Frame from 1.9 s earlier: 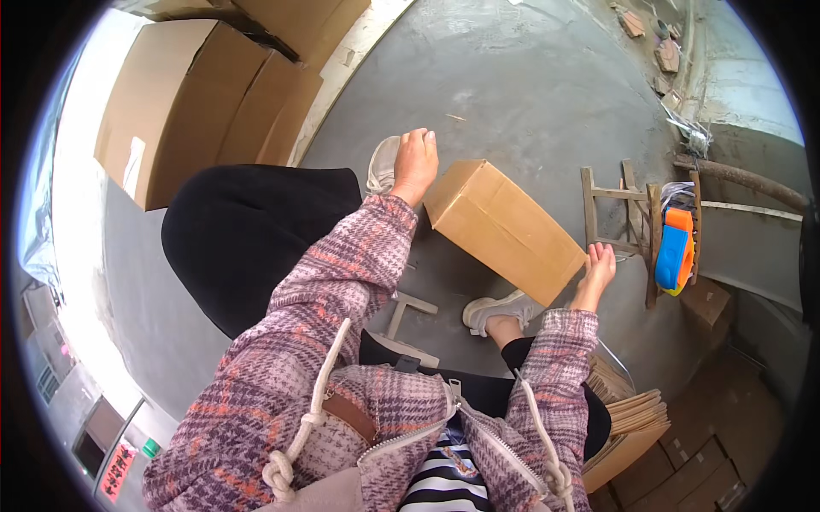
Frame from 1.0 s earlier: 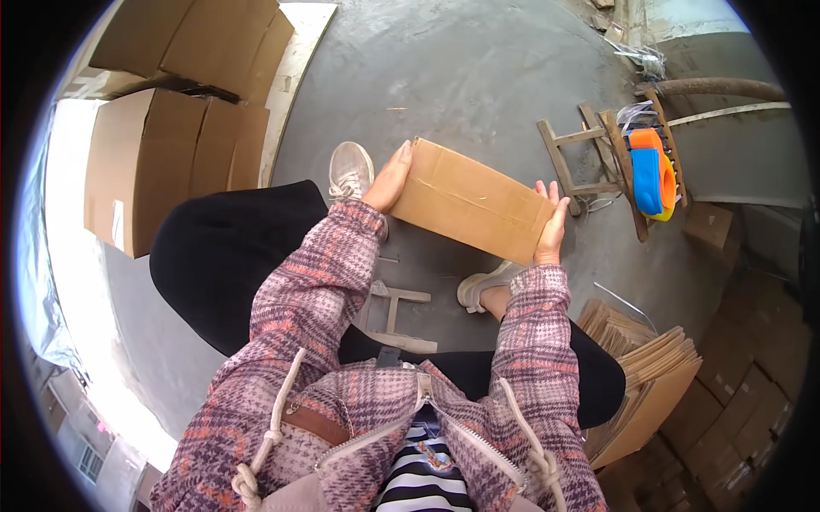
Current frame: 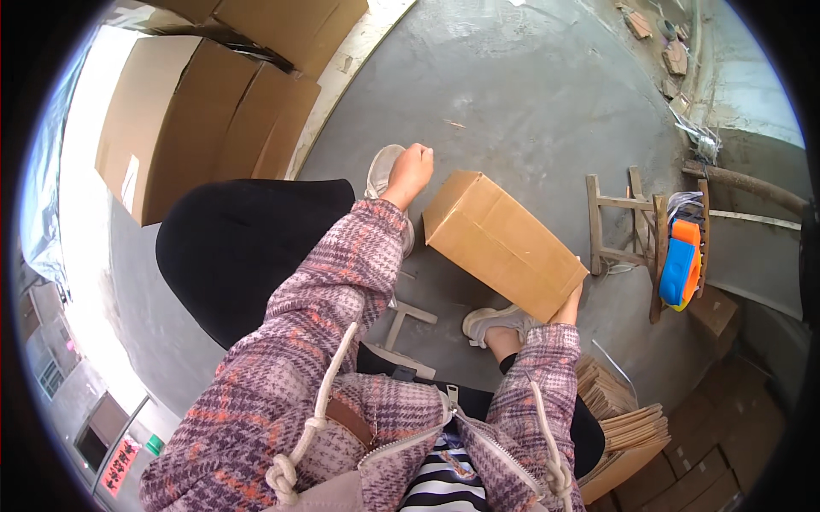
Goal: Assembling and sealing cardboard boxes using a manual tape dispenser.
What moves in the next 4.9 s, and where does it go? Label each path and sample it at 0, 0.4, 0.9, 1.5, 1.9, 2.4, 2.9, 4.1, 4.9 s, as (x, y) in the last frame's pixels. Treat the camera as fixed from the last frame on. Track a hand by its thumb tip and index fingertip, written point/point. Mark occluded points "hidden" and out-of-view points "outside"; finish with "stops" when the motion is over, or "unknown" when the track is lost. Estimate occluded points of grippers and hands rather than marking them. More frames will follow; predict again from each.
taped brown cardboard box: (504, 243) (533, 236) (568, 235) (544, 249) (570, 227) (574, 199) (550, 226) (122, 107) (122, 107)
left hand: (431, 149)/(428, 152) (469, 172)/(481, 178) (400, 164)/(462, 129) (363, 150)/(423, 154) (342, 143)/(410, 136) (323, 138)/(396, 117) (192, 327)/(248, 148) (76, 224)/(88, 188) unknown
right hand: (577, 269)/(559, 258) (622, 266)/(604, 239) (665, 323)/(666, 260) (661, 332)/(686, 277) (659, 373)/(707, 347) (648, 360)/(689, 321) (653, 393)/(640, 316) (119, 176)/(181, 115) unknown

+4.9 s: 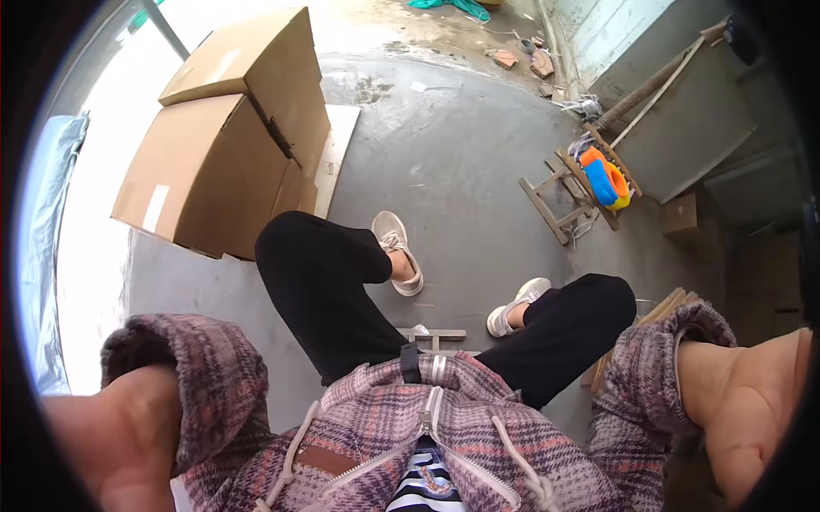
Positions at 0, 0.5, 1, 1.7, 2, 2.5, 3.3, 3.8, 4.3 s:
folding brown cardboard box: hidden hidden (688, 359) (667, 362) (671, 371) (706, 331) (450, 236) (455, 231) (474, 228)
right hand: (766, 367)/(793, 271) (747, 425)/(779, 374) (709, 381)/(726, 368) (655, 431)/(649, 442) (649, 441)/(643, 447) (677, 433)/(678, 427) (513, 288)/(504, 304) (515, 258)/(523, 268) (501, 202)/(513, 202)

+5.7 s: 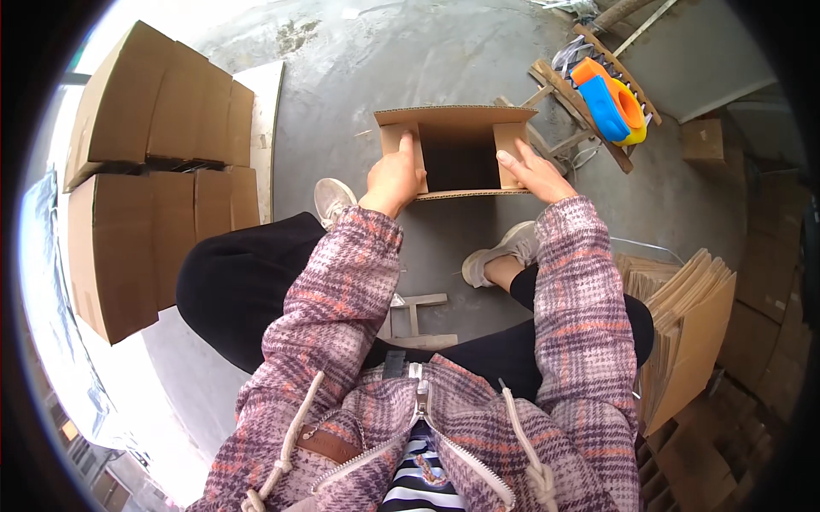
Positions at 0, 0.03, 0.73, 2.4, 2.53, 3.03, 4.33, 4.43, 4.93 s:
folding brown cardboard box: (455, 154) (456, 154) (456, 154) (437, 183) (436, 188) (447, 199) (434, 189) stops
left hand: (426, 172)/(404, 131) (422, 169)/(403, 131) (423, 162)/(393, 149) (378, 184)/(352, 167) (382, 207)/(353, 195) (402, 213)/(397, 180) (439, 215)/(425, 178) stops
right hand: (505, 157)/(531, 140) (504, 158)/(529, 142) (492, 153)/(529, 128) (512, 150)/(511, 135) (500, 143)/(499, 130) (511, 163)/(535, 177) (452, 168)/(472, 160) (452, 171)/(473, 162) (459, 173)/(485, 163)

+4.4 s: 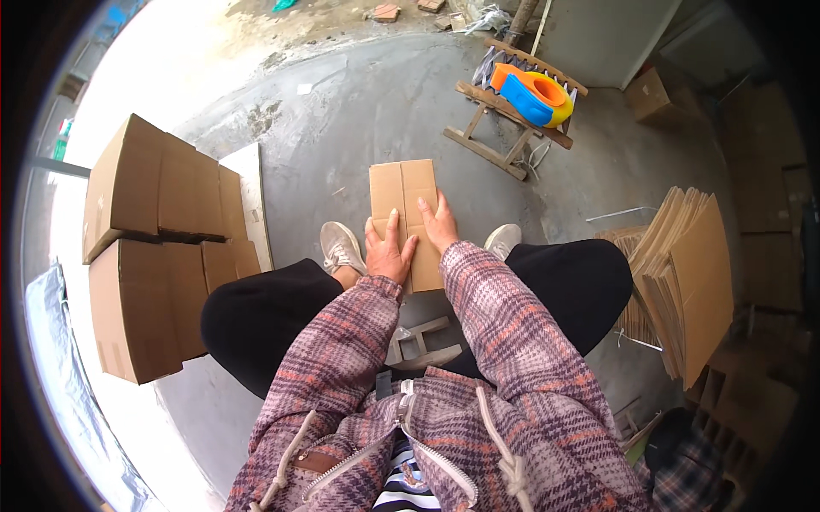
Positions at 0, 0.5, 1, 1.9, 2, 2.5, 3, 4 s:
folding brown cardboard box: (406, 220) (410, 218) (412, 220) (420, 236) (420, 233) (415, 238) stops
blue and orange tape dispenser: (532, 96) (532, 96) (527, 88) (404, 172) (400, 170) (398, 173) (407, 171) (419, 176)
left hand: (415, 240)/(395, 212) (421, 239)/(399, 209) (419, 242)/(398, 213) (426, 240)/(404, 210) (425, 238)/(403, 209) (349, 171)/(370, 176) (371, 170)/(382, 174) (373, 185)/(382, 191)
right hand: (418, 200)/(436, 188) (423, 200)/(445, 185) (518, 101)/(549, 89) (402, 172)/(414, 174) (396, 172)/(411, 173) (395, 174)/(410, 175) (408, 169)/(419, 165) (416, 175)/(437, 173)

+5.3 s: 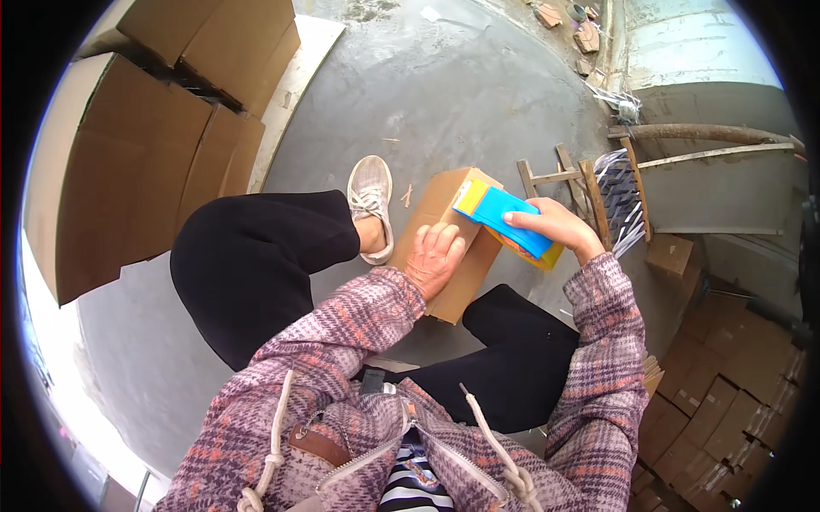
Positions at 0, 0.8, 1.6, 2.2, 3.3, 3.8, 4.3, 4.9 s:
left hand: (453, 256)/(460, 235) (444, 293)/(474, 285) (448, 288)/(472, 285) (446, 289)/(470, 287) (410, 312)/(463, 302) (411, 310)/(462, 302) (417, 317)/(462, 305) (437, 305)/(467, 289)

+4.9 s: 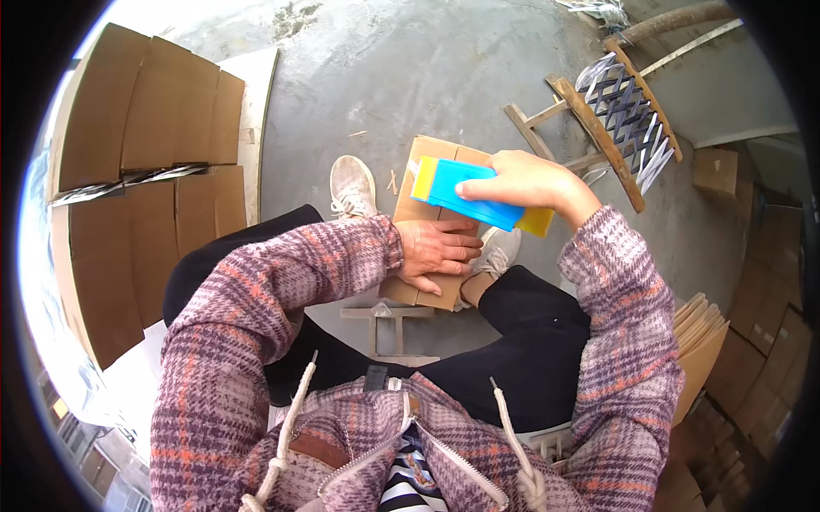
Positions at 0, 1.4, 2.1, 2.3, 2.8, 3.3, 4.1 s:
blue and orange tape dispenser: (478, 195) (522, 205) (537, 213) (535, 212) (533, 221) (505, 215) (513, 160)
left hand: (438, 293)/(470, 269) (441, 272)/(473, 259) (443, 265)/(473, 239) (451, 251)/(478, 208) (444, 257)/(467, 212) (442, 258)/(463, 213) (431, 179)/(398, 146)
right hand: (465, 193)/(489, 193) (522, 206)/(538, 206) (533, 211)/(548, 216) (533, 211)/(543, 212) (539, 223)/(538, 223) (499, 211)/(517, 215) (498, 160)/(519, 176)

